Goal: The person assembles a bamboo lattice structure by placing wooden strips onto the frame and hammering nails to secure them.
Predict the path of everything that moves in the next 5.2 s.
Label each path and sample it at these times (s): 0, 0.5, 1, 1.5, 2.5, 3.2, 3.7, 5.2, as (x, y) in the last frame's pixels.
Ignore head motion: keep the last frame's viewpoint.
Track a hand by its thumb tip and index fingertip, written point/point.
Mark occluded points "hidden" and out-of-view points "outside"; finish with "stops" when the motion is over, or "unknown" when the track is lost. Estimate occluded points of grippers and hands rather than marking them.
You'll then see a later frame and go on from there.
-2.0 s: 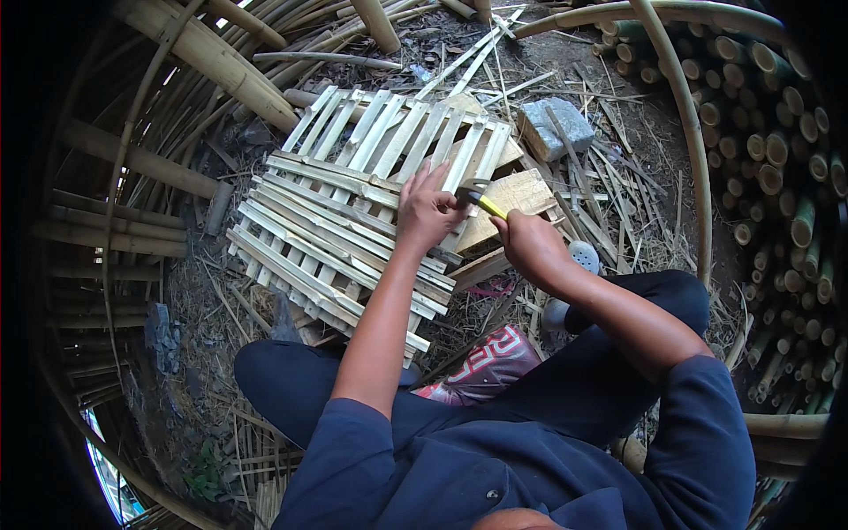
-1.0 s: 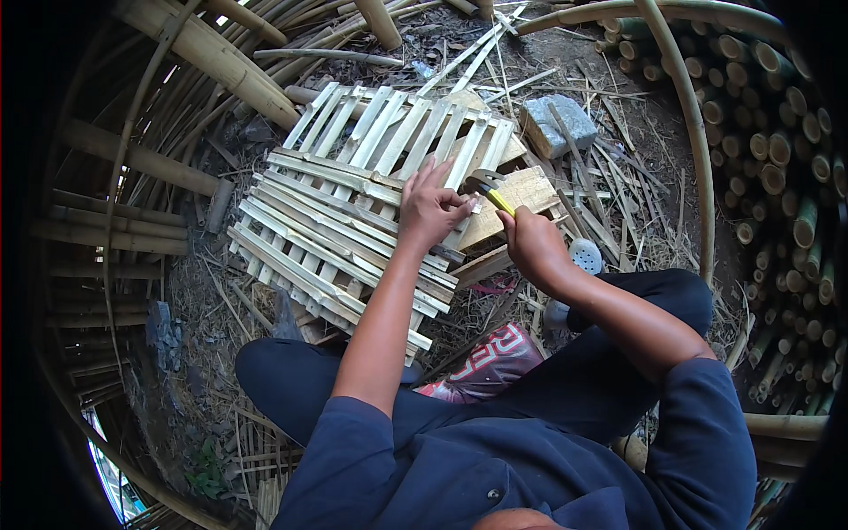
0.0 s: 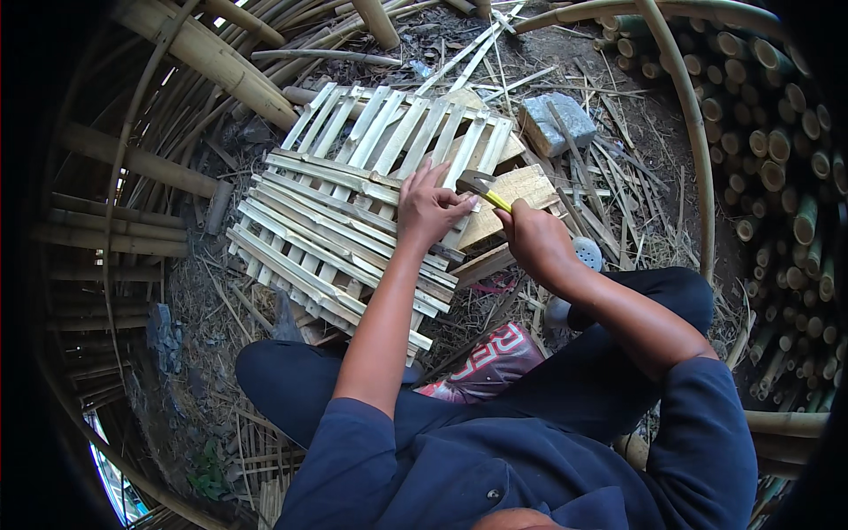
claw hammer with yellow and black handle: (494, 197) (493, 199) (511, 174) (503, 201) (506, 204) (504, 196) (503, 190) (501, 207)
left hand: (474, 204)/(457, 207) (474, 205)/(456, 207) (463, 202)/(458, 196) (421, 171)/(425, 158) (429, 154)/(425, 127) unknown
right hand: (497, 213)/(517, 222) (498, 214)/(517, 223) (514, 192)/(531, 208) (508, 216)/(524, 232) (515, 216)/(533, 226) unknown

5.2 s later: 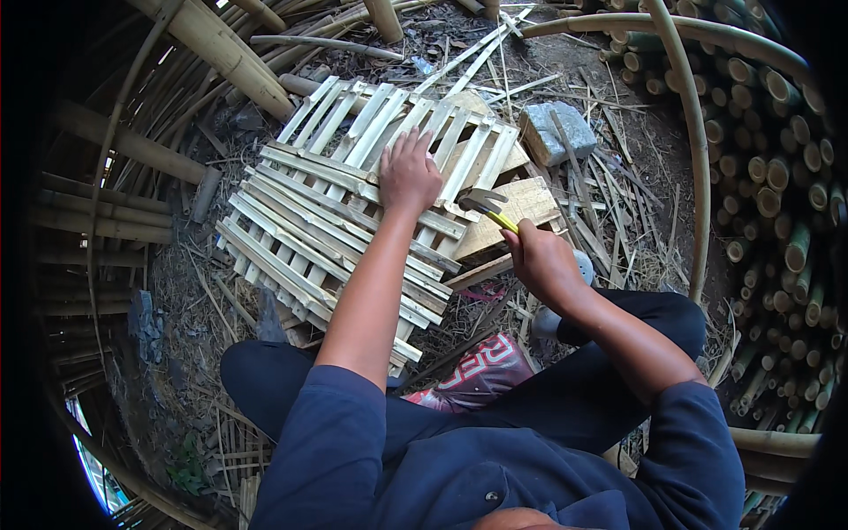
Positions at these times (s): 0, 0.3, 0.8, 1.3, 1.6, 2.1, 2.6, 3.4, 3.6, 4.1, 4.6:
claw hammer with yellow and black handle: (501, 219) (513, 226) (514, 210) (485, 187) (485, 179) (502, 170) (489, 183) (483, 186) (485, 186) (486, 178) (497, 183)
left hand: (426, 155)/(426, 130) (426, 155)/(427, 131) (424, 155)/(425, 135) (432, 157)/(433, 138) (443, 171)/(443, 160) (468, 186)/(480, 174) (470, 202)/(479, 188) (464, 212)/(475, 184) (466, 218)/(478, 187) (455, 196)/(456, 180) (455, 205)/(458, 194)
right hand: (507, 234)/(522, 241) (510, 240)/(524, 242) (507, 228)/(522, 238) (464, 215)/(487, 218) (473, 207)/(488, 211) (477, 188)/(507, 204) (466, 201)/(499, 213) (463, 201)/(496, 213) (461, 202)/(490, 219) (463, 198)/(491, 210) (468, 211)/(492, 218)

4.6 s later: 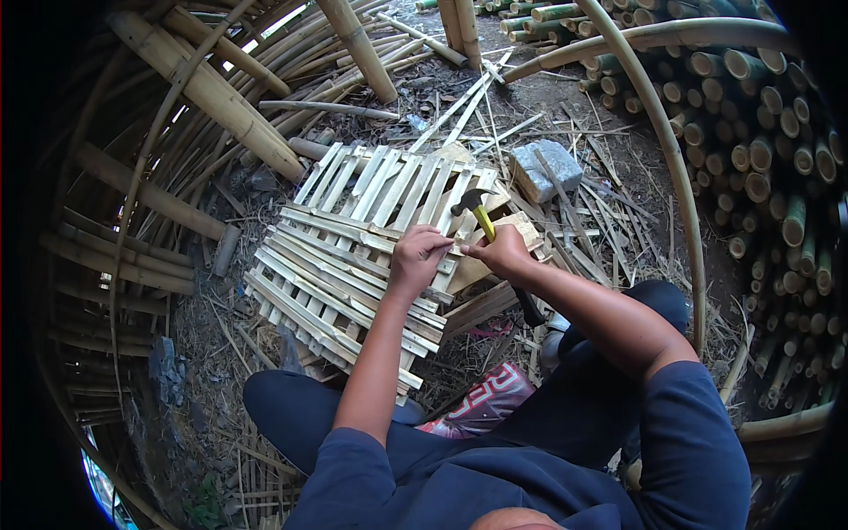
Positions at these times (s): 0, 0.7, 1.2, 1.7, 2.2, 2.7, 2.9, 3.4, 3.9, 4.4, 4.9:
claw hammer with yellow and black handle: (485, 223) (485, 223) (487, 224) (487, 216) (486, 236) (485, 239) (482, 243) stops
left hand: (448, 247)/(449, 236) (449, 247)/(453, 238) (455, 251)/(455, 245) (460, 251)/(449, 259) stops
right hand: (462, 251)/(485, 255) (462, 253)/(487, 258) (466, 255)/(491, 259) (486, 228)/(503, 247) (492, 245)/(510, 259) (489, 247)/(508, 261) stops

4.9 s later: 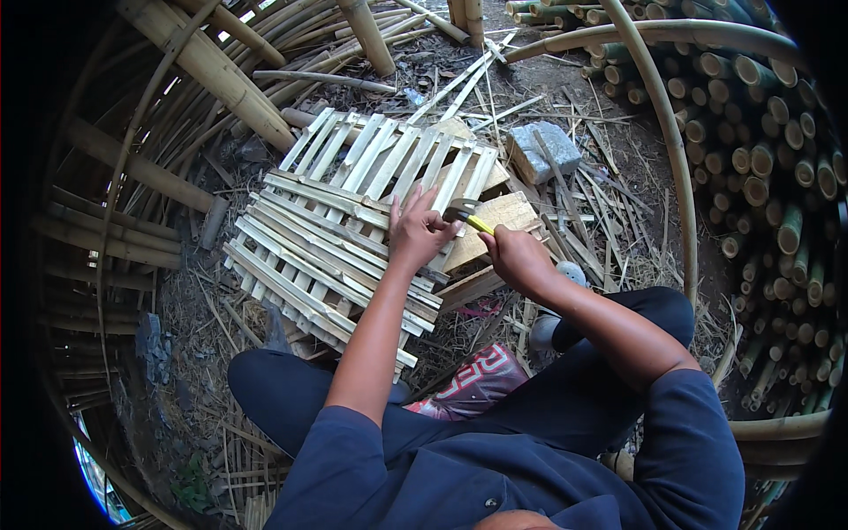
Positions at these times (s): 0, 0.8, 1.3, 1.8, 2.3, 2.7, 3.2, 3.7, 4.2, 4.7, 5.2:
left hand: (458, 226)/(438, 237) (455, 228)/(440, 236) (457, 227)/(439, 235) (457, 228)/(438, 232) (451, 230)/(444, 224) stops

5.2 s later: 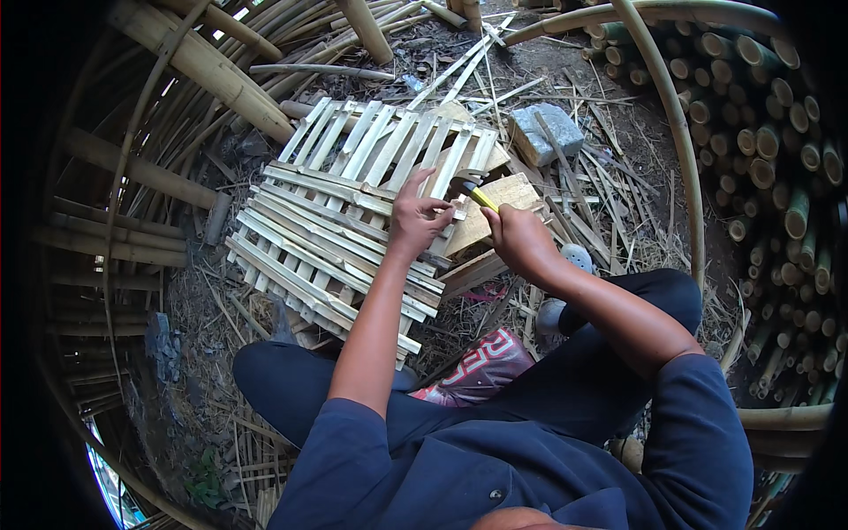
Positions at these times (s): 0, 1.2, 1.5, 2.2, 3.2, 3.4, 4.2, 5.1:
claw hammer with yellow and black handle: (481, 197) (485, 194) (479, 189) (487, 204) (502, 187) (489, 200) (493, 213) (493, 188)
left hand: (452, 211)/(449, 206) (426, 171)/(420, 145) (426, 173)/(420, 148) (428, 175)/(420, 149) (425, 174)/(421, 150) (425, 174)/(421, 151) (423, 173)/(422, 149) (431, 177)/(433, 158)
right hand: (484, 214)/(502, 229) (462, 215)/(490, 225) (486, 200)/(498, 214) (494, 214)/(513, 224) (495, 203)/(510, 218) (493, 214)/(511, 227) (495, 227)/(510, 236) (482, 202)/(498, 209)

